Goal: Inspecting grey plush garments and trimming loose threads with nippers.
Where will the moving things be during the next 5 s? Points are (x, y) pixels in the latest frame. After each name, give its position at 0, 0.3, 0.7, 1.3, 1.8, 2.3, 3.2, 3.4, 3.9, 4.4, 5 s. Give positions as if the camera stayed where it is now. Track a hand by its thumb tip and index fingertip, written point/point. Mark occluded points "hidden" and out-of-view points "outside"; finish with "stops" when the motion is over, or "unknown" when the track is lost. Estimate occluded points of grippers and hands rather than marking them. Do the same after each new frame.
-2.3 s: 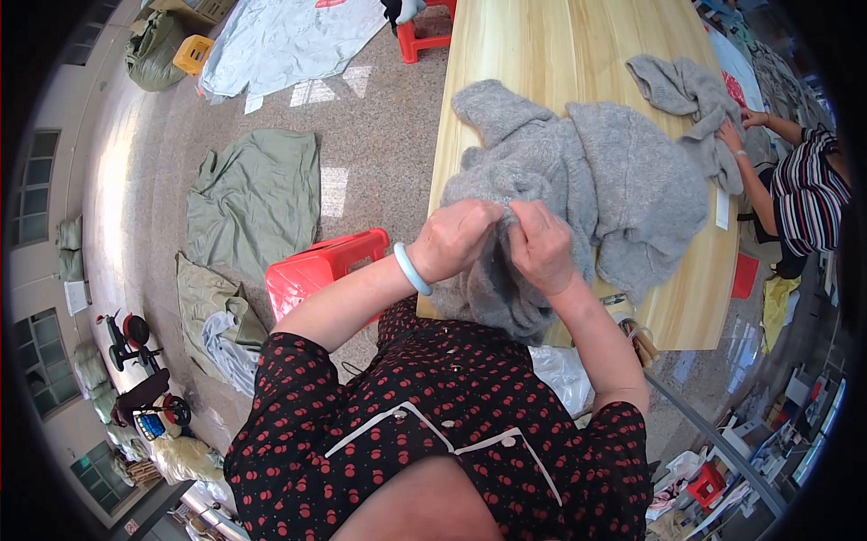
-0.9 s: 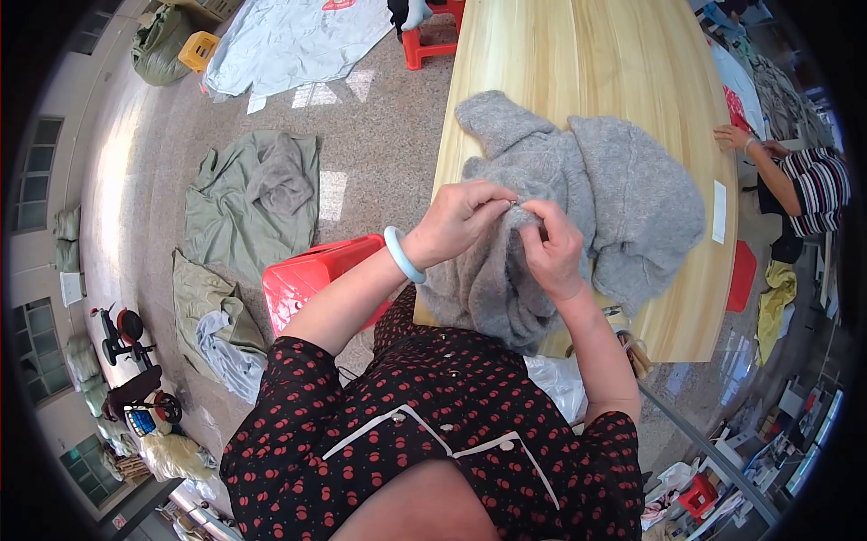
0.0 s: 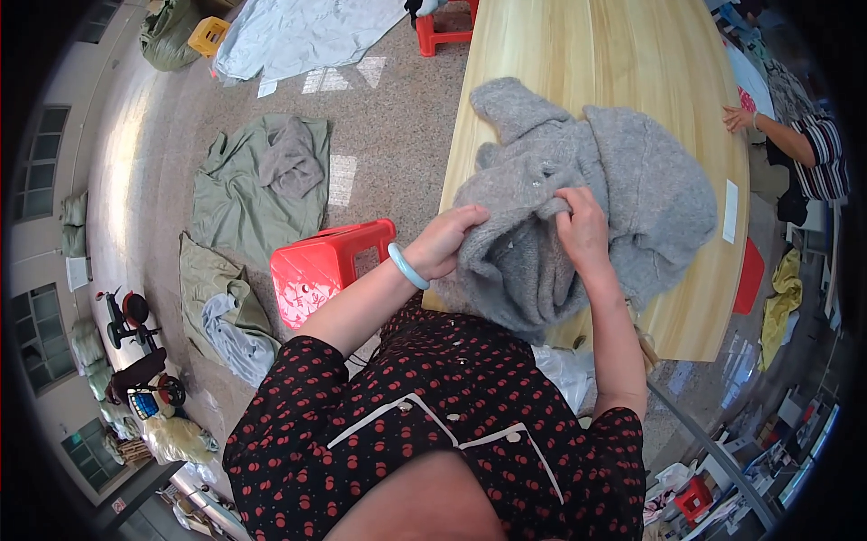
grey plush buttoned cardigan: (515, 246) (518, 251) (518, 254) (513, 249) (514, 246) (508, 243) (517, 251) (503, 248) (497, 247) (492, 253) (491, 243)
left hand: (488, 211)/(501, 214) (481, 240)/(479, 248) (469, 242)/(466, 247) (516, 206)/(511, 204) (520, 204)/(520, 205) (511, 212)/(503, 210) (483, 225)/(490, 219) (518, 209)/(518, 207) (542, 204)/(539, 208) (539, 221)/(534, 220) (521, 236)/(523, 225)
right hand: (570, 208)/(565, 191) (585, 216)/(582, 198) (593, 218)/(597, 211) (541, 225)/(545, 211) (527, 203)/(528, 192) (524, 216)/(523, 208) (638, 215)/(637, 204) (608, 228)/(604, 213) (563, 231)/(561, 214) (558, 232)/(555, 218) (541, 229)/(539, 214)

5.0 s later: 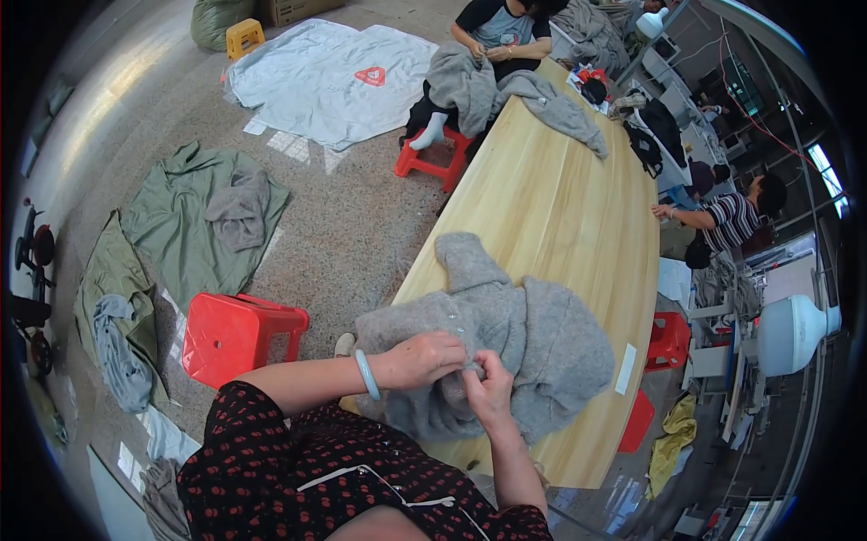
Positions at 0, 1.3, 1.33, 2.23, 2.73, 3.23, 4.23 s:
grey plush buttoned cardigan: (428, 372) (472, 358) (473, 358) (466, 359) (438, 368) (410, 380) (146, 312)
left hand: (456, 372)/(460, 364) (457, 361)/(464, 357) (457, 361)/(464, 356) (473, 344)/(477, 342) (412, 318)/(406, 316) (438, 338)/(428, 336) (262, 264)/(268, 258)
right hand: (470, 370)/(471, 358) (477, 367)/(479, 356) (477, 365)/(479, 355) (486, 358)/(488, 348) (444, 418)/(444, 403) (449, 409)/(453, 398) (438, 366)/(434, 363)

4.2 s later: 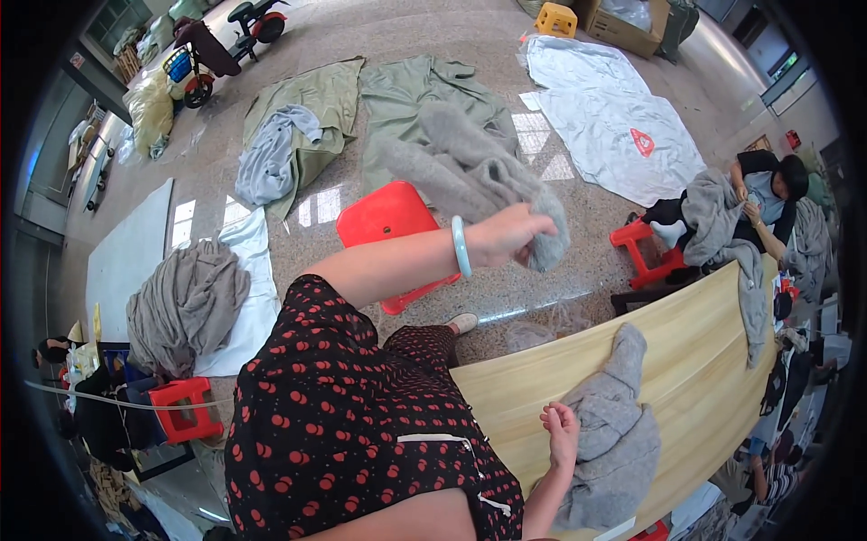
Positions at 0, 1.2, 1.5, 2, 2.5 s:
grey plush buttoned cardigan: (474, 173) (459, 48) (422, 58) (458, 105) (458, 105)
left hand: (555, 232)/(559, 232) (484, 4)/(485, 8) (495, 170)/(489, 177) (521, 283)/(517, 287) (511, 332)/(506, 332)
right hand: (552, 409)/(549, 404) (532, 348)/(529, 348) (513, 348)/(512, 348) (542, 397)/(542, 397) (605, 406)/(606, 429)

